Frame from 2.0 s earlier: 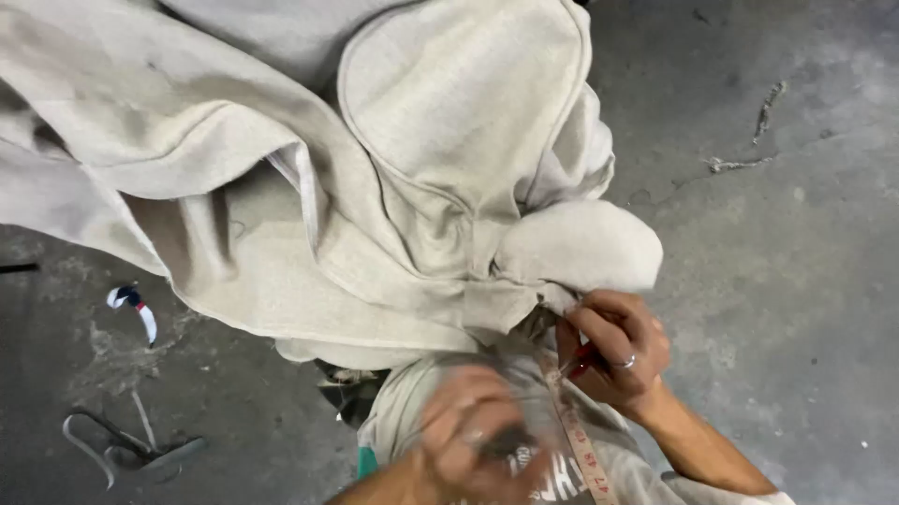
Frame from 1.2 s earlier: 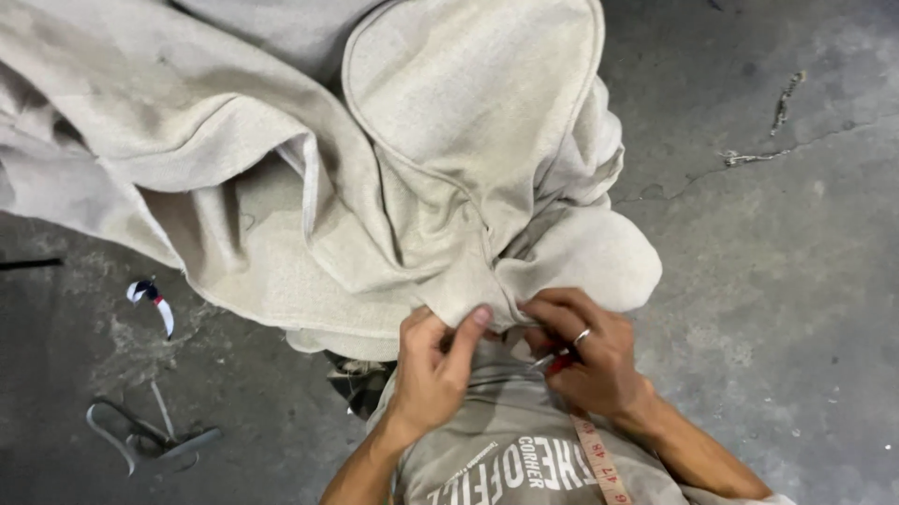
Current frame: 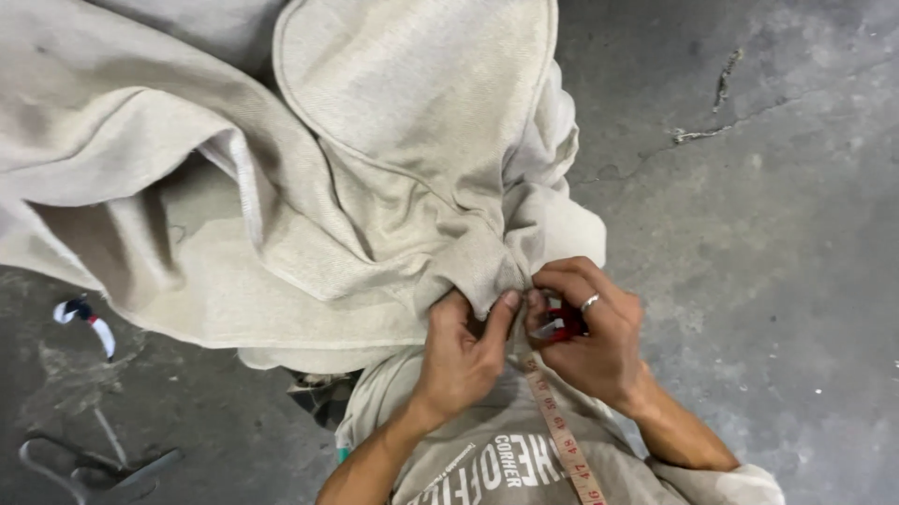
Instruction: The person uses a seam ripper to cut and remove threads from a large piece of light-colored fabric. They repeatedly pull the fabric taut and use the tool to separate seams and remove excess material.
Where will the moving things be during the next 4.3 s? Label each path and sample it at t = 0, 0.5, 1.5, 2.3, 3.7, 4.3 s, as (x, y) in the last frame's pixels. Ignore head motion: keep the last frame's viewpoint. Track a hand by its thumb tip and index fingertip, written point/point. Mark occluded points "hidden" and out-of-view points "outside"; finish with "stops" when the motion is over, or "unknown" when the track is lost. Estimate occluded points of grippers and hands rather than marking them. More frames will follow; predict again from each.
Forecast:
large beige sewn fabric: (309, 182) (313, 181) (330, 183) (334, 183) (325, 185) (318, 183)
red-handled thread snips: (559, 325) (582, 287) (574, 276) (569, 272) (579, 289) (586, 330)
left hand: (514, 301)/(512, 320) (535, 278)/(523, 296) (549, 283)/(542, 269) (552, 288)/(539, 277) (538, 282)/(513, 304) (392, 322)/(407, 283)
right hand: (530, 286)/(528, 287) (536, 271)/(536, 269) (576, 285)/(578, 279) (571, 280)/(575, 276) (545, 282)/(552, 275) (555, 329)/(556, 312)

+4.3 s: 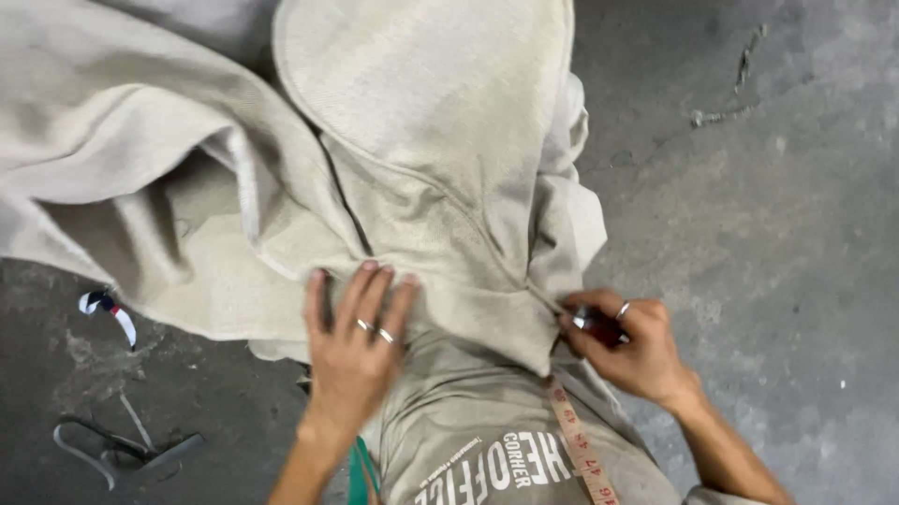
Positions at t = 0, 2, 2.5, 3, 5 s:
large beige sewn fabric: (316, 175) (280, 144) (329, 153) (333, 166) (341, 174)
red-handled thread snips: (596, 325) (595, 263) (580, 239) (579, 243) (595, 274)
left hand: (395, 317)/(409, 278) (512, 269)/(538, 244) (516, 264)/(541, 244) (518, 270)/(543, 248) (533, 286)/(550, 253)
right hand: (562, 324)/(564, 306) (565, 254)/(568, 251) (582, 249)/(583, 242) (586, 253)/(586, 244) (566, 256)/(567, 251)

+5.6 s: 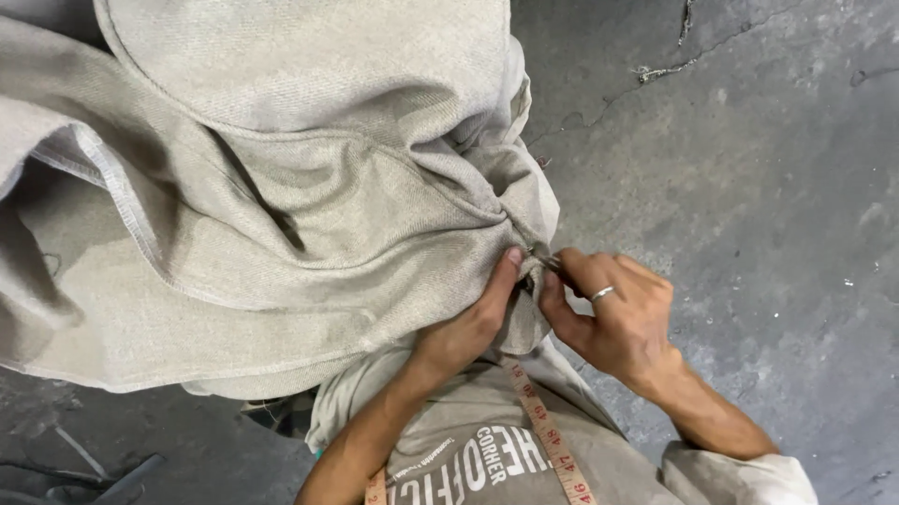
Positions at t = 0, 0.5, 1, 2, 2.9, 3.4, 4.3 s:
red-handled thread snips: (553, 265) (545, 253) (544, 254) (577, 252) (537, 244) (583, 277) (551, 253)
left hand: (515, 290)/(514, 259) (502, 294)/(522, 259) (507, 295)/(527, 257) (492, 280)/(509, 250) (510, 281)/(532, 253) (505, 285)/(507, 243) (504, 283)/(512, 241)
right hand: (551, 269)/(554, 261) (549, 264)/(553, 259) (545, 264)/(554, 259) (538, 240)/(547, 227) (540, 257)/(551, 247) (558, 268)/(566, 253) (553, 260)/(555, 256)

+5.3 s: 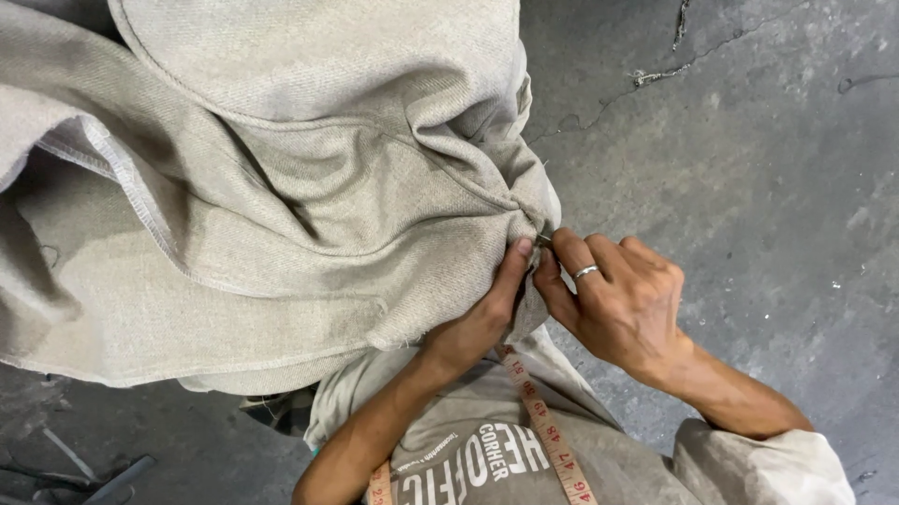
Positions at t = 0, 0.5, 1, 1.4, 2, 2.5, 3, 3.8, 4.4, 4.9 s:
large beige sewn fabric: (267, 189) (252, 185) (248, 159) (242, 156) (248, 151) (234, 158) (215, 135) (146, 152) outside (67, 146)
red-handled thread snips: (545, 241) (579, 284) (553, 288) (585, 256) (600, 267) (594, 267) (616, 241) (500, 411) (445, 303) (496, 285)
left hand: (505, 275)/(530, 247) (517, 260)/(505, 232) (456, 337)/(466, 330) (509, 155)/(525, 93) (479, 289)/(468, 284) (458, 246)/(437, 299) (425, 289)/(426, 269) (105, 385)/(112, 334) outside (8, 443)/(26, 354)
right hand: (549, 250)/(557, 245) (573, 287)/(578, 283) (536, 287)/(554, 235) (557, 269)/(586, 290) (551, 267)/(575, 290) (552, 265)/(564, 286) (576, 230)/(568, 215) (514, 418)/(462, 385) (452, 308)/(403, 270) (492, 295)/(459, 257)

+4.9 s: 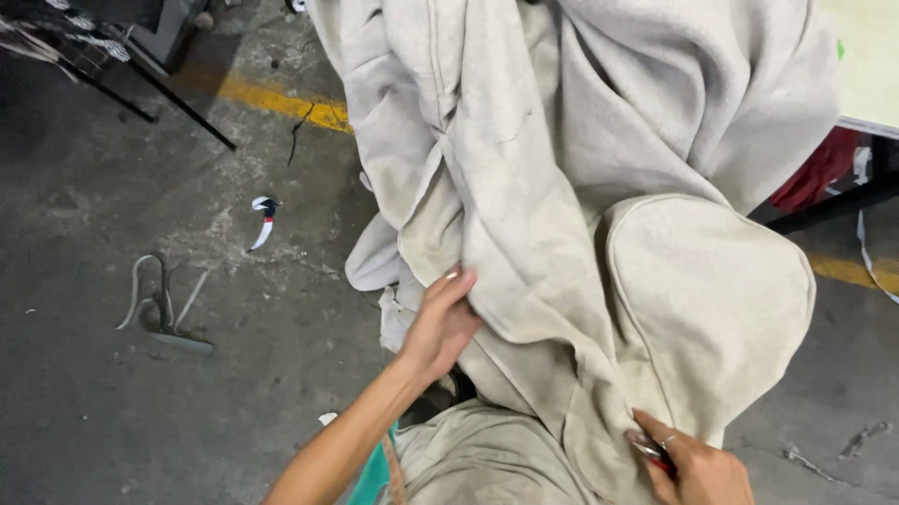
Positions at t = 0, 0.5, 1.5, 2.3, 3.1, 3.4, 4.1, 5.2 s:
large beige sewn fabric: (569, 210) (581, 192) (572, 199) (589, 197) (578, 181) (579, 183) (576, 187) (570, 196)
red-handled thread snips: (652, 452) (775, 458) (578, 352) (574, 292) (555, 260) (554, 258) (553, 260) (586, 263)
left hand: (473, 276)/(489, 254) (440, 219)/(468, 213) (498, 208)/(479, 188) (534, 235)/(532, 240) (537, 232)/(541, 230) (537, 234)/(542, 231) (536, 238)/(539, 235) (524, 232)/(530, 239)
right hand: (643, 455)/(638, 411) (745, 443)/(747, 422) (576, 362)/(586, 324) (549, 286)/(554, 265) (541, 250)/(545, 247) (542, 248)/(543, 247) (542, 248)/(543, 248) (574, 264)/(575, 225)

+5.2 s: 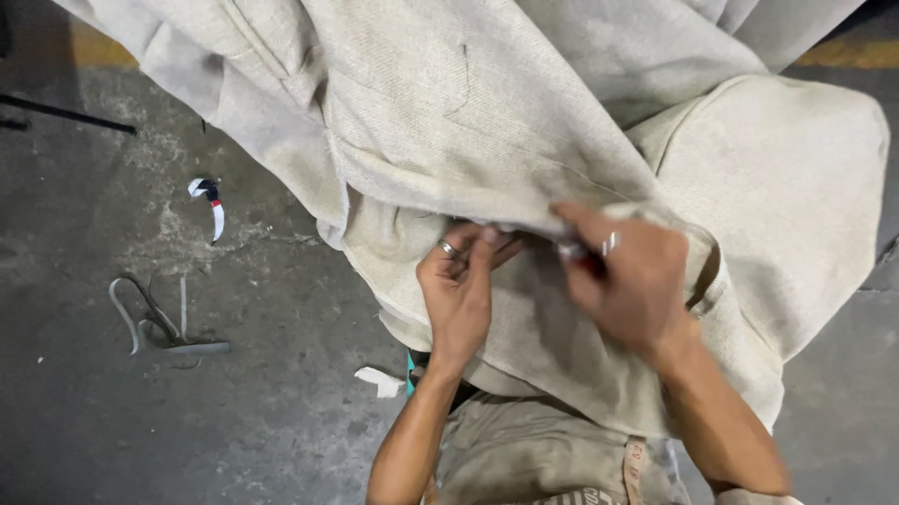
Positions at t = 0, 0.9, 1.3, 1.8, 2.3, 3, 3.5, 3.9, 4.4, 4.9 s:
large beige sewn fabric: (541, 161) (486, 162) (472, 171) (449, 185) (453, 188) (458, 161) (323, 143) (492, 132) (429, 113) (415, 119)
red-handled thread snips: (582, 257) (534, 191) (568, 220) (506, 258) (469, 248) (529, 242) (569, 150) (566, 231) (461, 264) (416, 253)
left hand: (488, 235)/(498, 241) (461, 263)/(448, 316) (449, 250)/(444, 274) (428, 248)/(419, 302) (415, 255)/(421, 296) (447, 246)/(450, 235) (453, 288)/(462, 268) (437, 248)/(438, 214) (424, 258)/(403, 331) (402, 269)/(376, 324)
right hand: (566, 256)/(556, 208) (501, 186)/(518, 199) (521, 198)/(527, 210) (493, 258)/(493, 235) (476, 252)/(470, 237) (478, 244)/(480, 208) (516, 110)/(524, 105) (524, 215)/(532, 219) (439, 277)/(426, 227) (416, 258)/(420, 240)

